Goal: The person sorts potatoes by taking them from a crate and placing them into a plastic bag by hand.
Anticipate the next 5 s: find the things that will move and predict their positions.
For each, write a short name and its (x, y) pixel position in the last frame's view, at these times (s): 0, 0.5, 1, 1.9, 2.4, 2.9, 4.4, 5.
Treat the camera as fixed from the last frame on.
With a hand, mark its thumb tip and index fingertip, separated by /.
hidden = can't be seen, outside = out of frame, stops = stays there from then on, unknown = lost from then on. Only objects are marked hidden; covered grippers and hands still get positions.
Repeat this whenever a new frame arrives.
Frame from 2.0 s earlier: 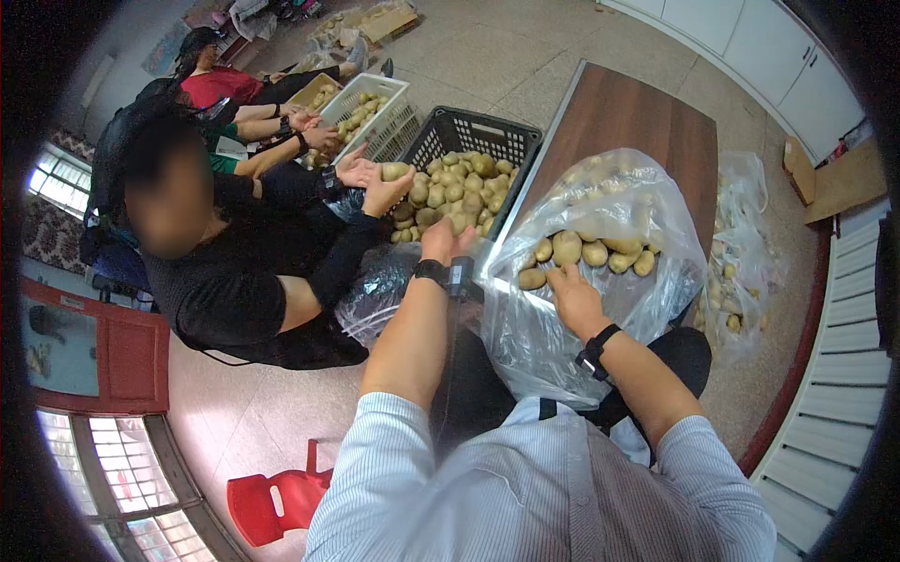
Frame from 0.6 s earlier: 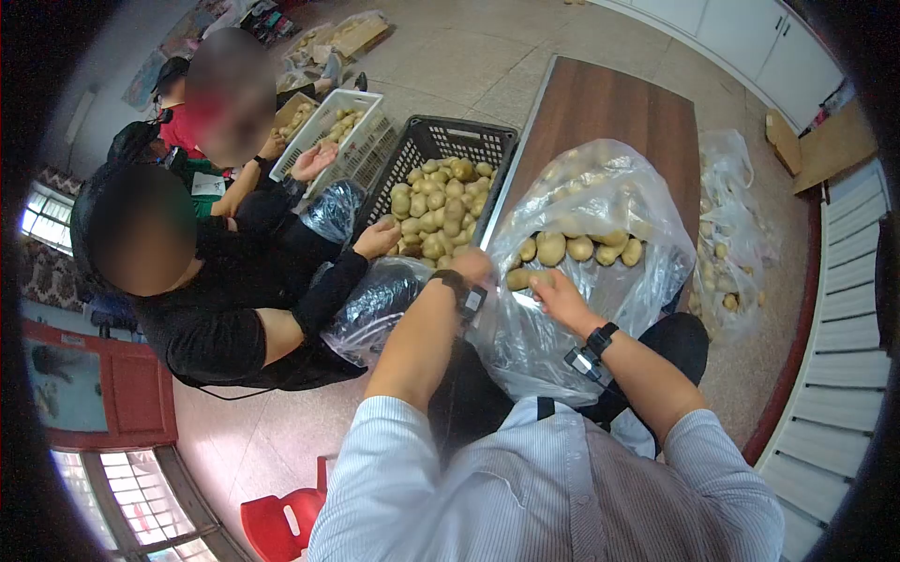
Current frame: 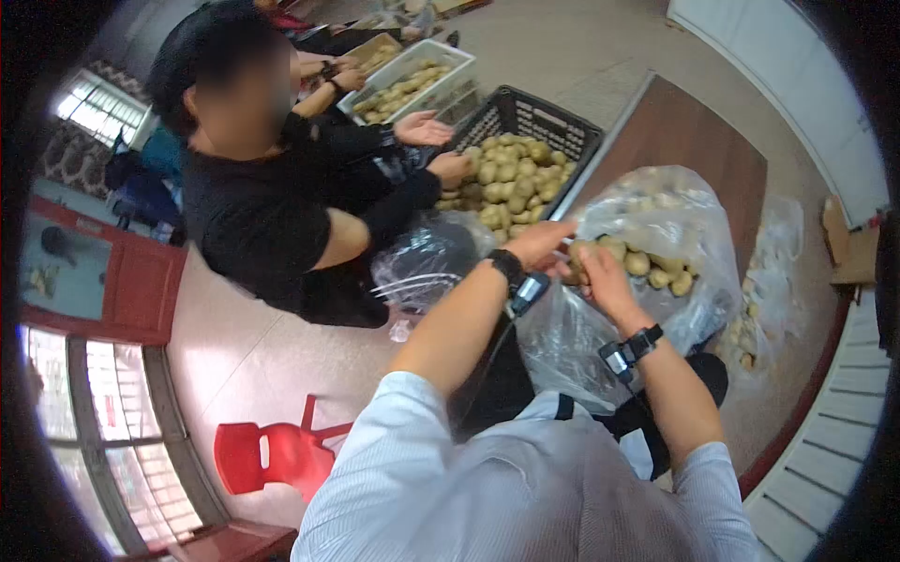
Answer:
oblong brownish potato: (578, 254) (529, 214) hidden hidden hidden hidden hidden hidden
oval brownish potato: hidden hidden hidden hidden hidden (610, 278) (634, 294) hidden
left hand: (572, 222)/(574, 240) (523, 199)/(532, 207) (508, 218)/(505, 218) (554, 264)/(550, 257) (555, 267)/(552, 257) (577, 250)/(573, 254) (508, 242)/(506, 235) (520, 258)/(519, 254)
right hand: (580, 252)/(574, 259) (579, 276)/(581, 266) (587, 291)/(592, 269) (575, 282)/(571, 259) (614, 299)/(607, 287) (604, 291)/(611, 270) (598, 290)/(590, 267) (599, 289)/(592, 275)

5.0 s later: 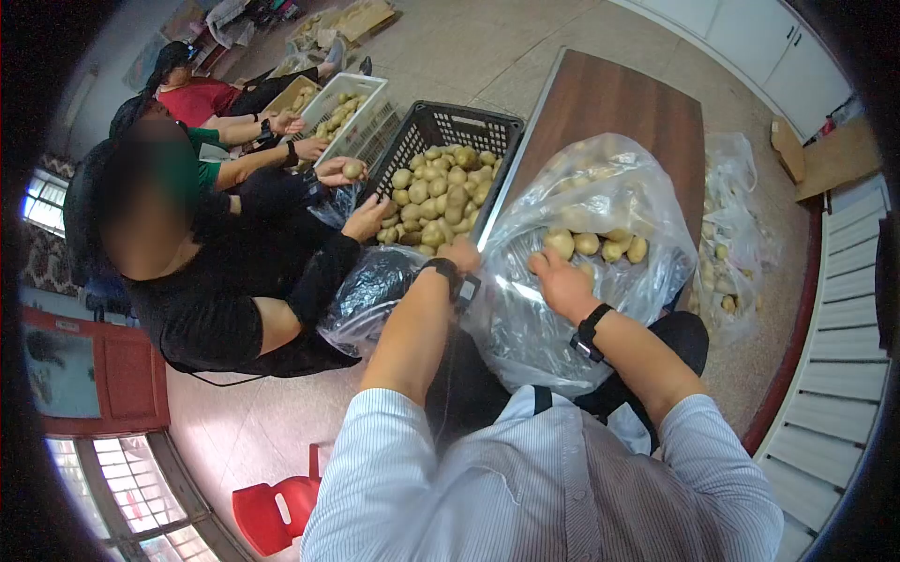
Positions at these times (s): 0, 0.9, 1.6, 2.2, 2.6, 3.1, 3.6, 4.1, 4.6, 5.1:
small yellow potato: (534, 263) (537, 256) (487, 235) (448, 227) (441, 229) hidden hidden hidden hidden hidden
plump yellow potato: (558, 243) (558, 243) (558, 243) (553, 244) (547, 257) (544, 283) (525, 260) (499, 275) (471, 237) (454, 229)
left hand: (470, 264)/(469, 260) (502, 238)/(498, 244) (483, 218)/(489, 229) (436, 213)/(447, 221) (435, 219)/(442, 220) (447, 240)/(432, 238) (482, 223)/(484, 228) (510, 249)/(510, 261) (461, 216)/(472, 222) (443, 217)/(448, 220)
right hand: (548, 275)/(538, 264) (531, 266)/(539, 259) (533, 275)/(540, 257) (558, 265)/(560, 236) (555, 266)/(552, 254) (554, 291)/(545, 274) (537, 257)/(527, 247) (518, 261)/(510, 268) (562, 284)/(561, 268) (580, 290)/(575, 273)

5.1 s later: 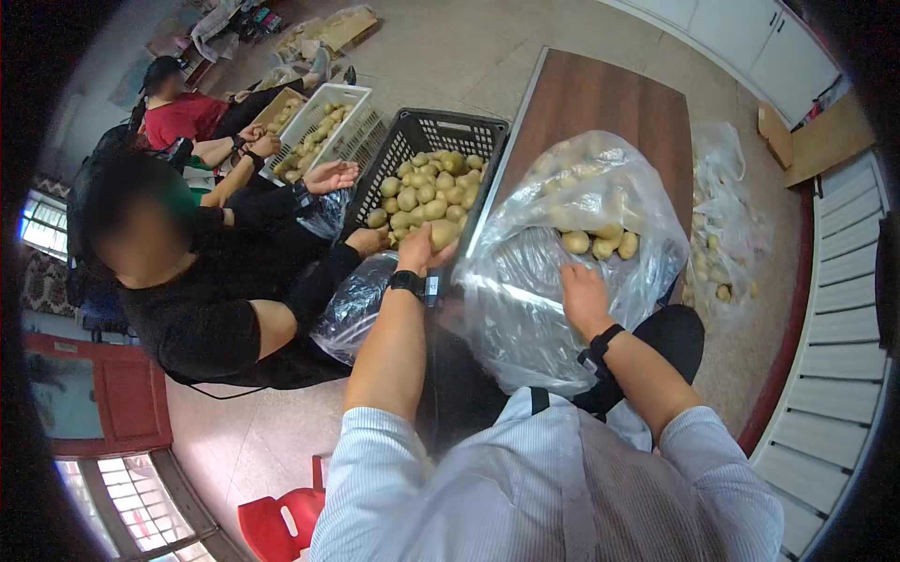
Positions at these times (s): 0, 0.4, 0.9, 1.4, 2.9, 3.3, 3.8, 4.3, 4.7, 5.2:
plump yellow potato: (443, 233) (424, 230) hidden hidden hidden hidden hidden hidden hidden hidden
oval brownish potato: (567, 278) (564, 279) (548, 278) (512, 269) hidden (441, 232) hidden hidden hidden hidden
left hand: (431, 222)/(437, 225) (424, 242)/(415, 240) (464, 233)/(469, 235) (515, 243)/(520, 261) (453, 225)/(452, 222) (502, 239)/(503, 240) (532, 257)/(528, 249) (506, 222)/(499, 199) (501, 215)/(495, 198) (483, 206)/(484, 202)
right hand: (572, 287)/(566, 272) (569, 290)/(568, 274) (553, 265)/(543, 279) (520, 250)/(512, 272) (582, 289)/(593, 291) (574, 304)/(582, 312) (578, 285)/(587, 280) (608, 179)/(606, 175) (618, 176)/(624, 188) (603, 240)/(606, 212)

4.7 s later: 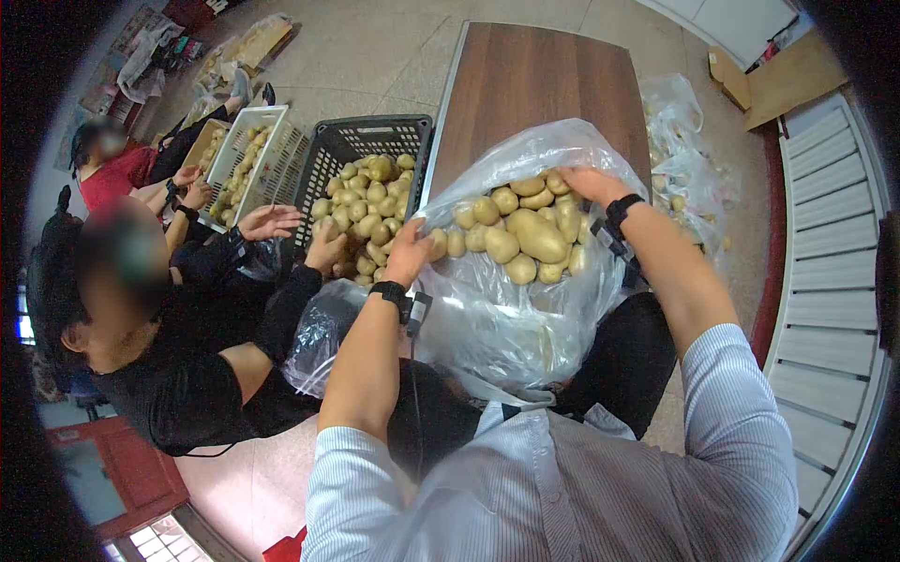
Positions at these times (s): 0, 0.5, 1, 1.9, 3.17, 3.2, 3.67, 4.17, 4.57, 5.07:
clear plastic bag of potatoes: (523, 256) (523, 266) (511, 279) (518, 272) stops
round yellow potato: (522, 268) (522, 268) (498, 245) (478, 249) (368, 249) (368, 249) (359, 250) hidden hidden hidden
large long potato: (539, 236) (539, 236) (539, 236) (539, 236) (525, 247) (525, 248) (517, 252) (515, 255) (509, 263) (452, 311)
round yellow potato: (551, 271) (551, 271) (551, 271) (551, 271) (551, 271) (551, 271) (551, 271) (551, 271) (551, 271) (529, 280)
left hand: (431, 238)/(424, 218) (407, 241)/(409, 232) (429, 272)/(438, 272) (434, 271)/(439, 275) (344, 255)/(361, 248) (343, 256)/(359, 248) (340, 266)/(353, 261) (373, 261)/(378, 259) (390, 255)/(398, 253) (436, 260)/(456, 269)
right hand: (559, 170)/(567, 177) (542, 262)/(544, 229) (494, 287)/(493, 253) (453, 283)/(458, 265) (540, 254)/(550, 229) (536, 258)/(546, 232) (534, 274)/(527, 240) (522, 262)/(536, 234) (532, 249)/(528, 251) (484, 292)/(474, 265)

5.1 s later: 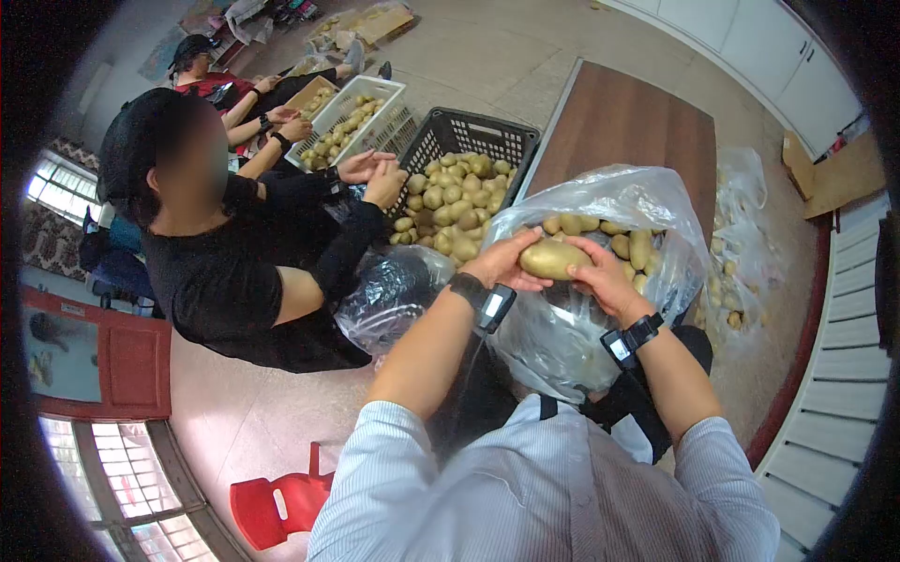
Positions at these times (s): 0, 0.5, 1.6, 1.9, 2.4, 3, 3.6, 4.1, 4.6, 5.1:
large long potato: (553, 260) (495, 212) (440, 228) (416, 212) stops
round yellow potato: (585, 280) (583, 280) hidden hidden (576, 279) (551, 274) (530, 246) (472, 228) (460, 224) hidden
left hand: (536, 229)/(545, 249) (473, 205)/(482, 204) (444, 235)/(438, 237) (444, 229)/(440, 231) (488, 225)/(488, 225) (551, 257)/(553, 256) (530, 227)/(536, 236) (481, 234)/(470, 218) (470, 231)/(457, 228) (450, 222)/(452, 228)
right hand: (573, 265)/(566, 244) (589, 271)/(599, 247) (589, 290)/(583, 279) (589, 291)/(584, 280) (574, 291)/(580, 271) (556, 270)/(550, 276) (594, 278)/(604, 260) (610, 285)/(620, 264) (607, 293)/(607, 273) (596, 296)/(599, 273)

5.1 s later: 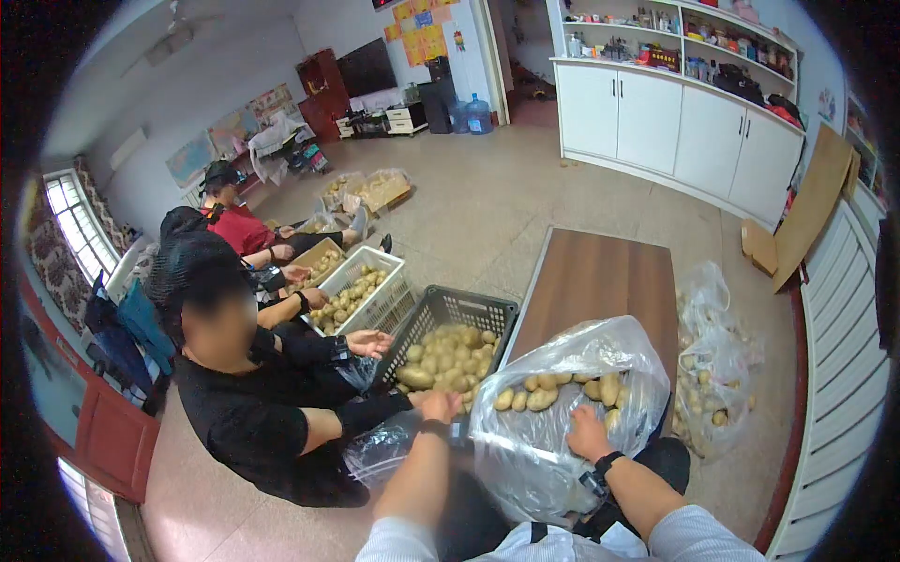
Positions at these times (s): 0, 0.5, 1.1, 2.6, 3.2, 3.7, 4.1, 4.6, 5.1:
oblong yellow potato: hidden (567, 420) (539, 417) hidden hidden hidden hidden hidden hidden
oval tan potato: (609, 389) (609, 389) (609, 389) (607, 385) (579, 411) (573, 418) (566, 414) (537, 421) (533, 416)
left hand: (445, 386)/(447, 391) (473, 383)/(475, 383) (531, 402)/(533, 407) (465, 399)/(449, 393) (460, 403)/(444, 405) (454, 402)/(444, 404) (457, 386)/(457, 387) (514, 395)/(514, 397) (535, 405)/(535, 408)
right hand: (572, 434)/(574, 415) (570, 414)/(563, 407) (547, 413)/(537, 413) (596, 402)/(608, 378) (588, 421)/(585, 403) (578, 431)/(578, 410) (567, 420)/(569, 406) (546, 421)/(538, 422) (555, 412)/(552, 414)

